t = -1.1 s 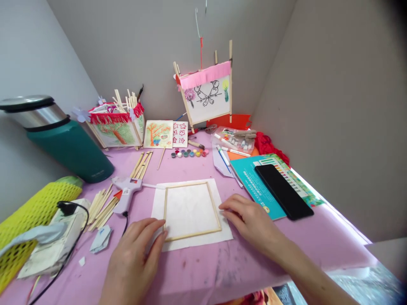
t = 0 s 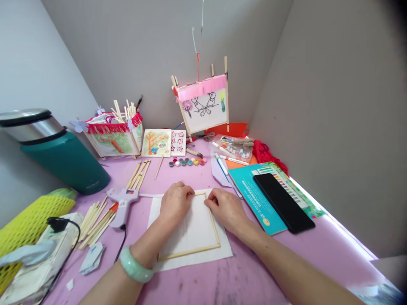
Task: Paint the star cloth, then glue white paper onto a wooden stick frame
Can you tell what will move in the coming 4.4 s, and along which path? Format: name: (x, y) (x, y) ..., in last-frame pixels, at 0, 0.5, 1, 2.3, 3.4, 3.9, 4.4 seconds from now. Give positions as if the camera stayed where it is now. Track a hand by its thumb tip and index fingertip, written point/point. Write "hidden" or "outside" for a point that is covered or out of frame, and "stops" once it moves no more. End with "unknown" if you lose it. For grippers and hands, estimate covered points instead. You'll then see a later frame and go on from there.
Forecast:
lavender hot glue gun: (123, 201) (123, 201) (123, 201) (121, 169) (121, 173) stops
left hand: (189, 193)/(194, 195) (188, 196)/(193, 190) (194, 252)/(200, 251) (117, 182)/(115, 178) (159, 200)/(164, 197) stops
right hand: (209, 200)/(210, 203) (208, 199)/(211, 201) (217, 217)/(224, 226) (218, 211)/(228, 223) (211, 192)/(207, 194) stops

